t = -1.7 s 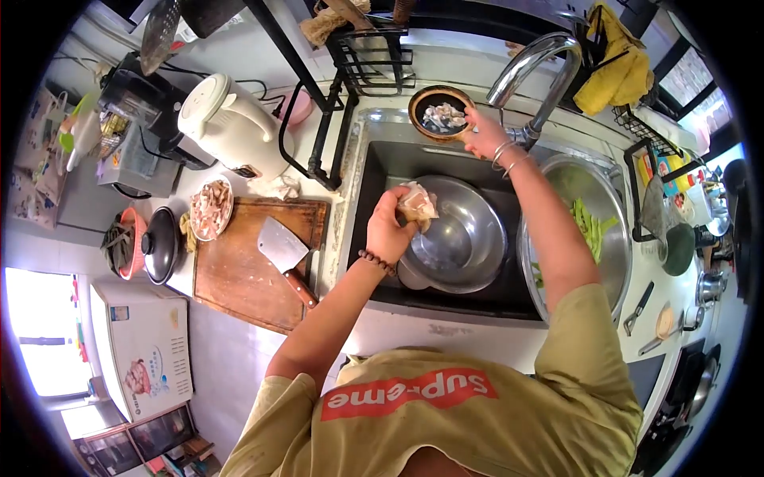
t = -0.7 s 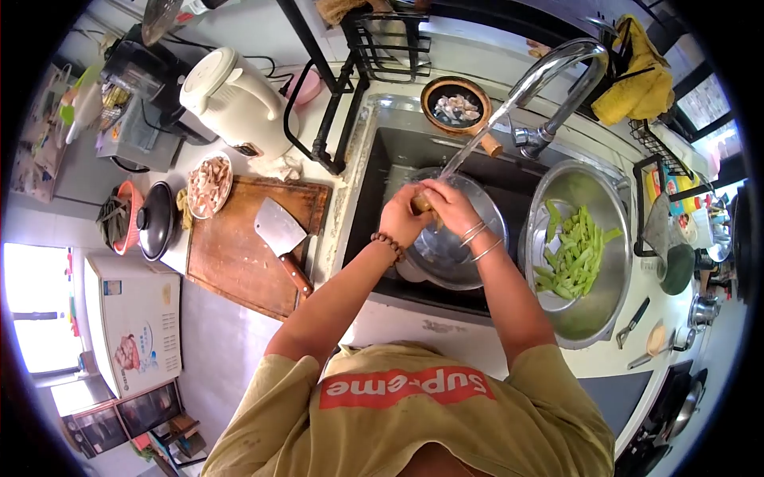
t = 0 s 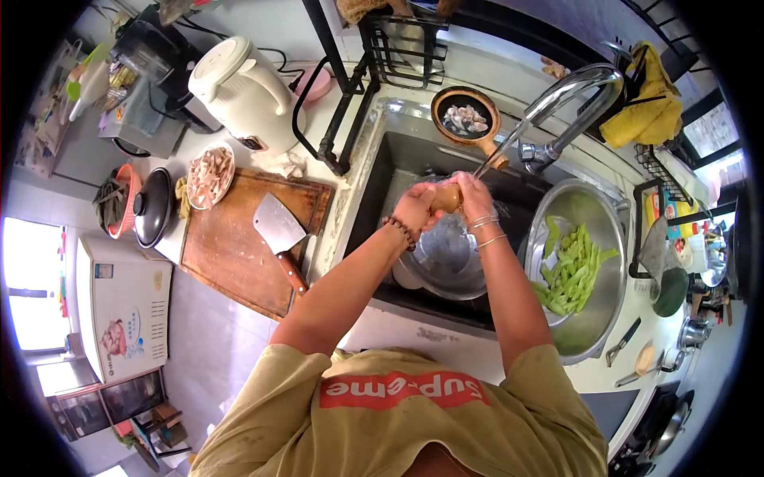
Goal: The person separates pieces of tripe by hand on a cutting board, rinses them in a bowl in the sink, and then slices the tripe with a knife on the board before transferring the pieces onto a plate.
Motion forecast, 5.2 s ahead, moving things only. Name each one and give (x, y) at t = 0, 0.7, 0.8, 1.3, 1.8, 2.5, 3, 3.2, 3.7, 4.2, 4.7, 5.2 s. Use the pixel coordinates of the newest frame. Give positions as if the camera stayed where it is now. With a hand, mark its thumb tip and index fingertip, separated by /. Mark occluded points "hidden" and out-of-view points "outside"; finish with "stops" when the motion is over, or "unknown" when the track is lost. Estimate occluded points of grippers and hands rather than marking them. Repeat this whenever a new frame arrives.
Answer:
piece of tripe: (445, 197) (446, 186) (445, 186) (449, 197) (432, 211) (255, 253) (205, 255) (208, 256) (203, 252) (208, 251) (217, 262) (221, 267)
cleaver with wooden handle: (279, 230) (279, 230) (279, 230) (279, 230) (279, 230) (279, 230) (270, 224) (273, 227) (204, 249) (206, 259) stops
left hand: (436, 191)/(443, 190) (446, 186)/(455, 191) (440, 182)/(449, 185) (455, 192)/(463, 201) (427, 200)/(441, 202) (259, 258)/(255, 251) (205, 258)/(210, 255) (207, 257)/(214, 257) (204, 257)/(208, 254) (212, 260)/(216, 257) (217, 264)/(219, 255) (220, 268)/(222, 262)
right hand: (458, 175)/(449, 183) (466, 174)/(464, 177) (465, 175)/(460, 179) (463, 186)/(461, 180) (506, 123)/(511, 125) (341, 260)/(339, 244) (281, 267)/(272, 236) (282, 265)/(278, 235) (213, 269)/(208, 253) (217, 275)/(215, 263) stops

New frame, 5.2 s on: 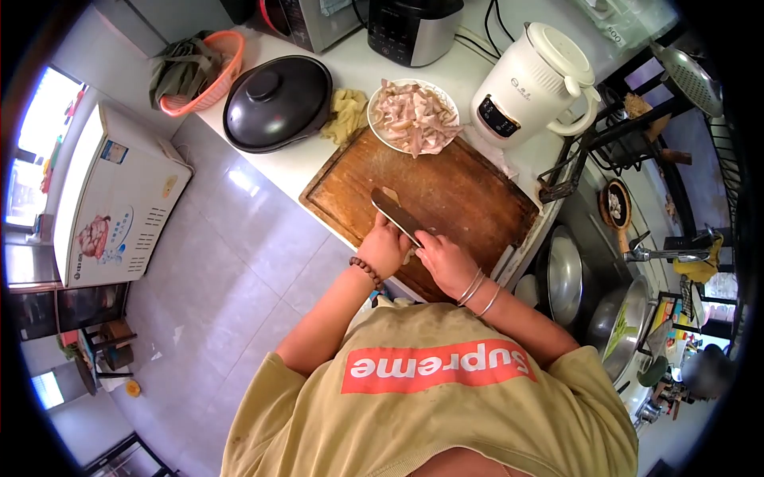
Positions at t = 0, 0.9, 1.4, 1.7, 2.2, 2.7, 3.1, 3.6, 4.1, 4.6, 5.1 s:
cleaver with wooden handle: (396, 216) (404, 201) (398, 217) (381, 199) (408, 216) (399, 221) (380, 200) (413, 236) (386, 214) (411, 234) (405, 222)
right hand: (419, 253)/(422, 235) (425, 228)/(426, 215) (421, 253)/(422, 238) (407, 233)/(405, 218) (434, 242)/(434, 228) (424, 254)/(424, 242) (403, 223)/(404, 218) (444, 264)/(441, 248) (412, 238)/(410, 229) (444, 258)/(435, 241) (434, 243)/(427, 243)

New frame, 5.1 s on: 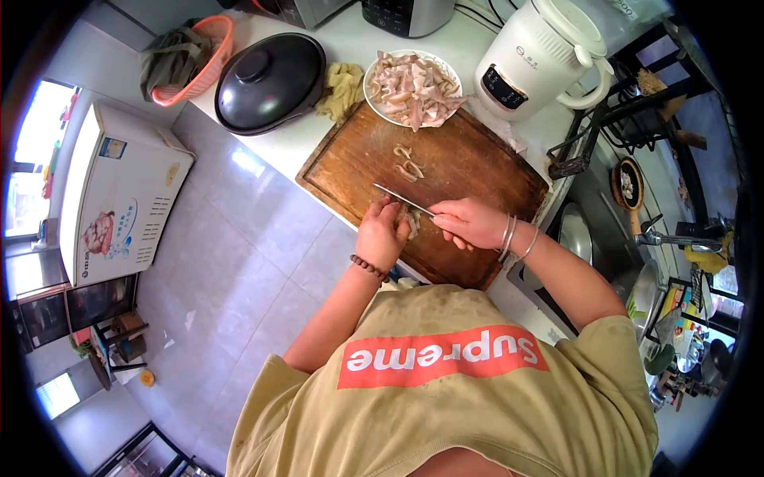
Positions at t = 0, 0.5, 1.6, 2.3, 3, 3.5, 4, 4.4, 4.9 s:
piece of tripe: (408, 219) (403, 217) (401, 220) (404, 228) (404, 224) (402, 230) (402, 227) (400, 231) (398, 231)
cleaver with wooden handle: (405, 200) (412, 179) (393, 190) (409, 209) (408, 186) (426, 224) (450, 198) stops
left hand: (402, 220)/(398, 204) (399, 221)/(389, 208) (398, 222)/(388, 211) (397, 222)/(386, 213) (395, 221)/(378, 216) (395, 224)/(377, 219) stops
right hand: (436, 223)/(429, 222) (442, 210)/(438, 208) (420, 217)/(419, 208) (443, 229)/(447, 239) (432, 212)/(439, 217) (464, 251)/(458, 251) (467, 238)/(475, 227) (394, 210)/(386, 199) (395, 208)/(393, 206)

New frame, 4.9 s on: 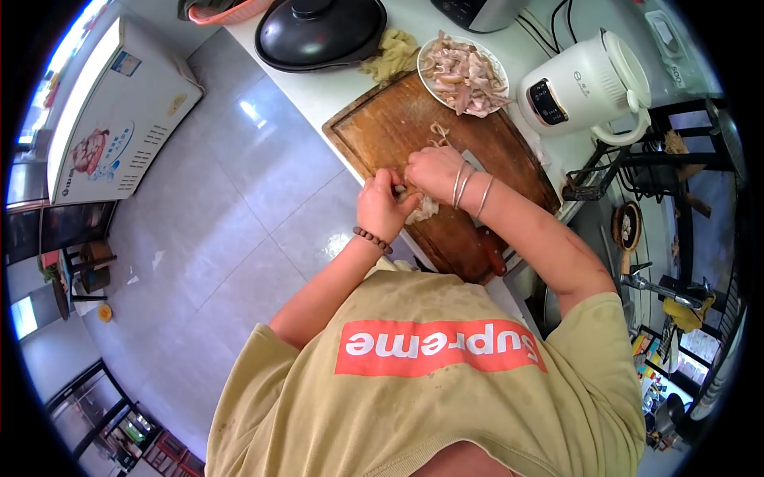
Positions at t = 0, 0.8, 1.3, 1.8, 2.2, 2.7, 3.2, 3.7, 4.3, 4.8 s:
cleaver with wooden handle: (474, 169) (474, 169) (474, 169) (474, 169) (474, 169) (481, 191) (460, 202) (450, 192) (425, 171) (456, 188)
left hand: (417, 197)/(396, 185) (414, 198)/(409, 185) (413, 193)/(400, 195) (415, 204)/(401, 197) (418, 213)/(405, 193) (420, 209)/(414, 187) (422, 207)/(419, 184) stops
right hand: (422, 182)/(420, 180) (491, 182)/(490, 183) (558, 276)/(556, 279) (544, 267)/(549, 260) (570, 238)/(578, 231) (502, 238)/(509, 211) (492, 245)/(490, 221) (481, 226)/(486, 214) (454, 209)/(462, 199) (481, 225)/(488, 215)

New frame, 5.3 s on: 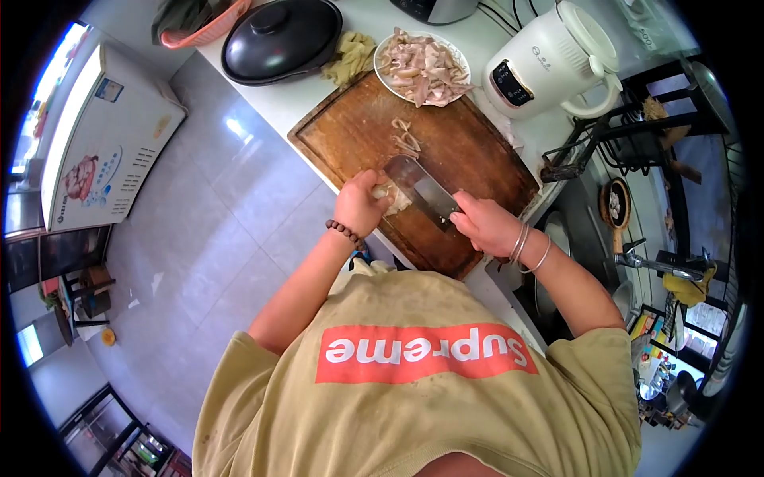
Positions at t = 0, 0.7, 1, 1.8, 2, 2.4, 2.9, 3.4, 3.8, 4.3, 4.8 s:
cleaver with wooden handle: (421, 191) (397, 177) (426, 185) (396, 170) (379, 161) (411, 183) (374, 162) (406, 184) (383, 174) (417, 171) (408, 188)
left hand: (389, 199)/(382, 184) (387, 202)/(381, 185) (388, 198)/(378, 181) (386, 193)/(379, 179) (389, 197)/(382, 183) (387, 194)/(374, 181) (385, 192)/(377, 182) (384, 192)/(372, 182) (384, 194)/(374, 183) (378, 196)/(375, 183) (372, 196)/(374, 182)
right hand: (452, 220)/(463, 213) (424, 212)/(436, 202) (452, 221)/(465, 213) (419, 202)/(431, 194) (405, 195)/(417, 186) (440, 221)/(452, 211) (400, 201)/(411, 190) (437, 220)/(448, 210) (407, 208)/(418, 198) (442, 203)/(454, 198) (434, 220)/(448, 217)

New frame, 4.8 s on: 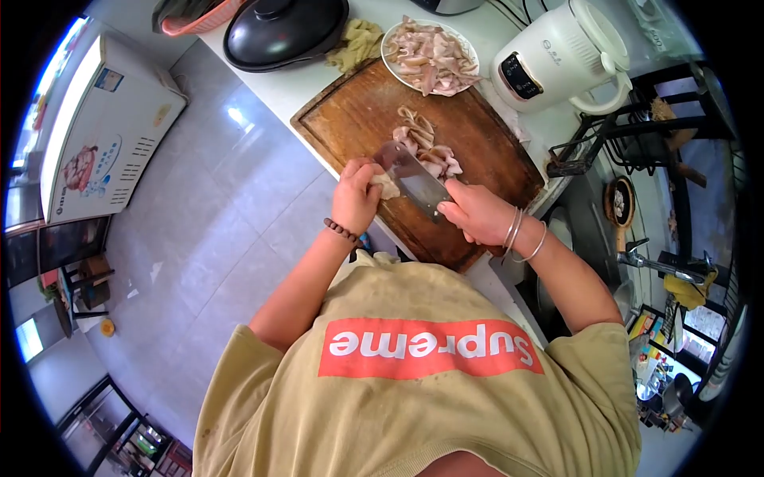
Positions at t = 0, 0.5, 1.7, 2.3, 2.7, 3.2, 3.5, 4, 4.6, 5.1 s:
piece of tripe: (386, 185) (382, 186) (378, 181) (380, 179) (381, 176) (379, 175) (378, 175) (379, 168) (384, 164) (410, 168)
cleaver with wooden handle: (414, 178) (387, 163) (381, 163) (406, 186) (410, 189) (392, 160) (370, 152) (389, 162) (449, 186) (459, 200)
left hand: (377, 185)/(379, 171) (377, 189)/(375, 176) (375, 184)/(372, 171) (376, 180)/(370, 169) (376, 180)/(374, 169) (378, 181)/(376, 169) (375, 179)/(372, 171) (379, 174)/(372, 164) (379, 169)/(378, 161) (408, 174)/(414, 158)
right hand: (441, 211)/(455, 209) (412, 198)/(426, 189) (403, 202)/(416, 193) (432, 223)/(446, 221) (429, 216)/(442, 224) (405, 199)/(419, 198) (389, 195)/(402, 190) (400, 202)/(414, 197) (461, 230)/(476, 232) (476, 233)/(482, 242)

